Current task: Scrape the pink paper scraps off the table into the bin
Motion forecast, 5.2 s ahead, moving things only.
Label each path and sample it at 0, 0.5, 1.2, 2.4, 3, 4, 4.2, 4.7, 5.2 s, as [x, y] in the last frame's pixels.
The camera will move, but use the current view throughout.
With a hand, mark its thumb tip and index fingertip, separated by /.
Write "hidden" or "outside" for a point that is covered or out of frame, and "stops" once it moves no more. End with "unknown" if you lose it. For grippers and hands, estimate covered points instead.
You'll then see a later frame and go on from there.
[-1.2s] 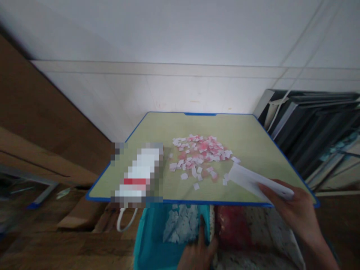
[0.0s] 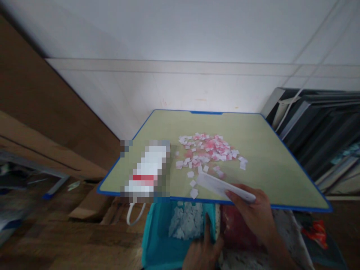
white plastic scraper: [224, 188] [230, 192] [228, 194] [227, 186] [227, 200] [222, 184] [214, 187] [211, 184] [207, 183]
right hand: [228, 192]/[222, 192] [233, 196]/[226, 195] [232, 200]/[225, 199] [232, 193]/[226, 191] [232, 203]/[224, 202] [225, 190]/[219, 188] [219, 190]/[213, 189] [216, 186]/[211, 185] [212, 185]/[207, 185]

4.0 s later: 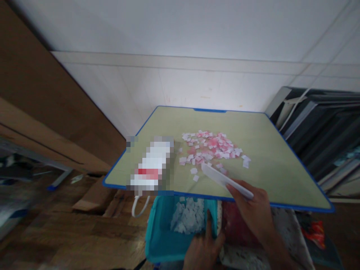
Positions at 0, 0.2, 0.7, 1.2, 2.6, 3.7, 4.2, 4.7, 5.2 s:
white plastic scraper: [226, 181] [217, 184] [215, 180] [210, 180] [218, 181] [192, 164] [191, 176] [192, 176] [226, 170]
left hand: [222, 268]/[224, 227] [221, 267]/[225, 226] [222, 269]/[225, 225] outside/[225, 226] [222, 269]/[225, 226] outside/[226, 224] outside/[226, 224] [221, 267]/[226, 225] outside/[226, 227]
right hand: [229, 187]/[222, 185] [223, 186]/[216, 185] [220, 182]/[214, 181] [216, 182]/[211, 181] [222, 185]/[217, 184] [195, 163]/[196, 167] [196, 174]/[197, 179] [194, 171]/[194, 176] [228, 167]/[227, 164]

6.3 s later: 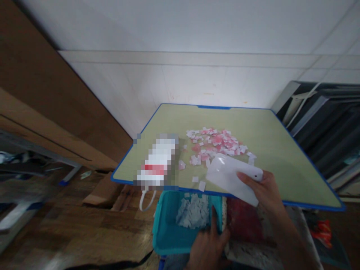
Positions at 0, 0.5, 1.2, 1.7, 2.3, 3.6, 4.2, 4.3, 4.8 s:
white plastic scraper: [234, 178] [228, 184] [226, 177] [226, 178] [227, 175] [228, 186] [199, 167] [206, 169] [223, 170]
right hand: [237, 175]/[236, 175] [233, 181]/[231, 179] [230, 175]/[228, 173] [229, 175]/[228, 173] [229, 175]/[228, 174] [232, 183]/[230, 182] [205, 166]/[203, 168] [211, 166]/[210, 168] [223, 169]/[223, 172]

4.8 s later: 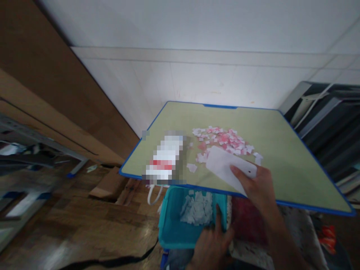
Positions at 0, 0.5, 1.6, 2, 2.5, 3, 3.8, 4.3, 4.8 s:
white plastic scraper: [231, 169] [233, 170] [232, 171] [241, 181] [248, 189] [235, 186] [244, 182] [219, 170] [218, 173]
right hand: [231, 168]/[230, 170] [233, 168]/[232, 171] [234, 171]/[233, 172] [244, 183]/[242, 184] [249, 191]/[248, 194] [239, 188]/[235, 189] [244, 186]/[240, 184] [224, 175]/[221, 173] [223, 176]/[219, 176]

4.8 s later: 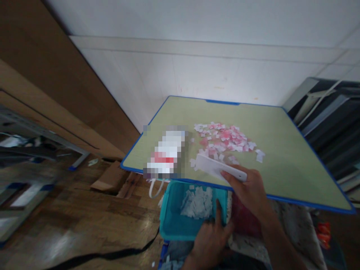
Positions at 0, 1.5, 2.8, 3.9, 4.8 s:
white plastic scraper: [220, 169] [235, 170] [212, 176] [228, 170] [292, 179]
left hand: [231, 259]/[233, 219] [231, 259]/[233, 219] [232, 255]/[235, 215] [229, 253]/[234, 215] [229, 249]/[232, 216]
right hand: [225, 172]/[221, 171] [235, 174]/[230, 172] [218, 181]/[213, 180] [234, 176]/[228, 174] [295, 186]/[283, 181]

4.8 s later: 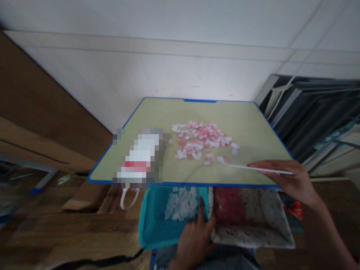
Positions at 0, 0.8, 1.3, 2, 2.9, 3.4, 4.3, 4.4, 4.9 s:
white plastic scraper: [259, 169] [265, 165] [263, 169] [254, 155] [245, 157] [251, 159] [246, 157] [246, 154] [240, 151]
right hand: [261, 174]/[252, 172] [269, 168]/[264, 166] [267, 170]/[262, 168] [258, 160]/[252, 158] [249, 160]/[242, 159] [255, 162]/[250, 162] [250, 159]/[243, 158] [251, 157]/[244, 157] [242, 154]/[235, 152]

